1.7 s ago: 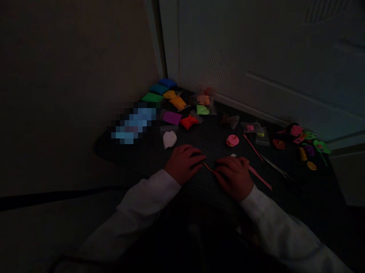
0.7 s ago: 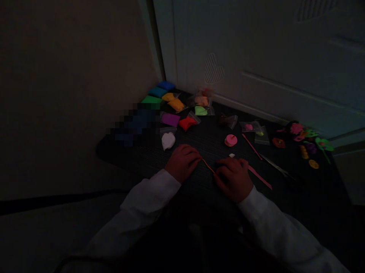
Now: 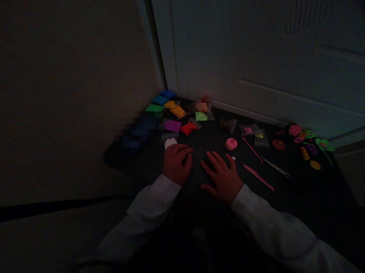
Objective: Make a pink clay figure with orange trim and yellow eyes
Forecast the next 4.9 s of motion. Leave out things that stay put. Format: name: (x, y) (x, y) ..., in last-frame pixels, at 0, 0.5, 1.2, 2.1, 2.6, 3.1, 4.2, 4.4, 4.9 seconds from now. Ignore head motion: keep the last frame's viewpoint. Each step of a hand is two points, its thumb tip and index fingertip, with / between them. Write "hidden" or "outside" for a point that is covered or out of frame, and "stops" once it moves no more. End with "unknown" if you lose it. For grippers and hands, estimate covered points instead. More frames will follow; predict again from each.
left hand: (191, 156)/(194, 150) (161, 128)/(147, 124) (208, 130)/(205, 125) (213, 128)/(210, 133) (212, 130)/(209, 133) (213, 128)/(210, 132) (214, 126)/(211, 129) stops

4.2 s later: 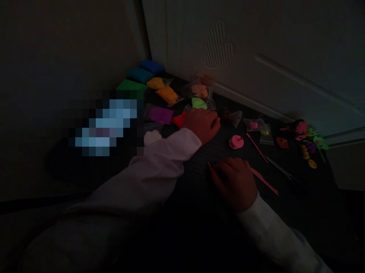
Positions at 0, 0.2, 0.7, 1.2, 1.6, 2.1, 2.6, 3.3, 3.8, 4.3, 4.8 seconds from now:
thin orange clay strip: (210, 166) (210, 163) hidden hidden hidden hidden (216, 173) (215, 168) (212, 164) (215, 171) (210, 161)
right hand: (213, 169)/(213, 170) (216, 167)/(214, 164) (204, 190)/(208, 162) (204, 188)/(208, 162) (205, 187)/(209, 161) (206, 185)/(211, 159) (205, 184)/(213, 158) (215, 175)/(221, 167) (216, 168)/(217, 166) (213, 185)/(219, 160) (205, 194)/(212, 164)

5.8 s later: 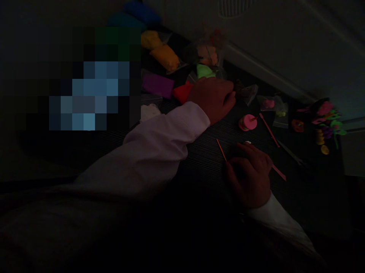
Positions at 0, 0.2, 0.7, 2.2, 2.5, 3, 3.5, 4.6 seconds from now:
thin orange clay strip: (223, 153) (222, 152) (217, 146) hidden (219, 146) hidden hidden (222, 146)
right hand: (229, 165)/(230, 162) (225, 170)/(229, 153) (213, 182)/(219, 151) unknown

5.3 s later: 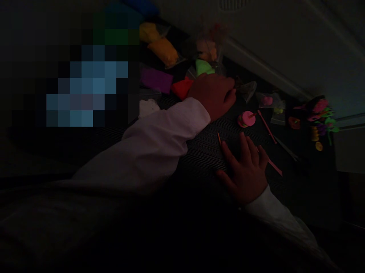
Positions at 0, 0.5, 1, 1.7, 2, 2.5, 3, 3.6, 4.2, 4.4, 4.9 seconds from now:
thin orange clay strip: (220, 142) (225, 147) (224, 144) (228, 146) (230, 146) (227, 146) (230, 147) (229, 146) stops
right hand: (214, 173)/(222, 144) (224, 171)/(234, 143) (220, 178)/(227, 150) (229, 180)/(234, 153) (226, 179)/(233, 153) (226, 183)/(232, 155) (230, 185)/(234, 158) (229, 184)/(233, 158) (230, 183)/(234, 157) (230, 183)/(233, 157) (228, 171)/(233, 146)

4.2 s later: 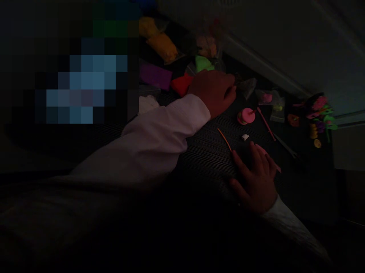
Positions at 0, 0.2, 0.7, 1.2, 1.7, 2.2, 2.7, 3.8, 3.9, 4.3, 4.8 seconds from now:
thin orange clay strip: (228, 143) (226, 144) (226, 141) (219, 140) (223, 140) (228, 141) (227, 143) (224, 139) (223, 138) (221, 138) (225, 137)
right hand: (229, 179)/(233, 154) (229, 179)/(233, 154) (227, 168)/(232, 143) (220, 171)/(225, 143) unknown

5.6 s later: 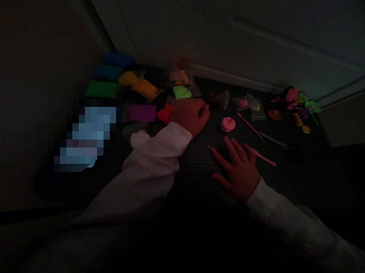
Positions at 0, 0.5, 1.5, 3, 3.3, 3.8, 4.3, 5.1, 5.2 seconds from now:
thin orange clay strip: (210, 148) (212, 147) (216, 145) (220, 153) (217, 153) (211, 149) (216, 148) (218, 155) (218, 156)
right hand: (213, 175)/(213, 150) (213, 169)/(213, 145) (214, 165)/(215, 139) (218, 168)/(224, 141) (220, 167)/(222, 153) (212, 181)/(213, 153) (214, 177)/(220, 149) (226, 169)/(225, 166) (227, 171)/(226, 167)

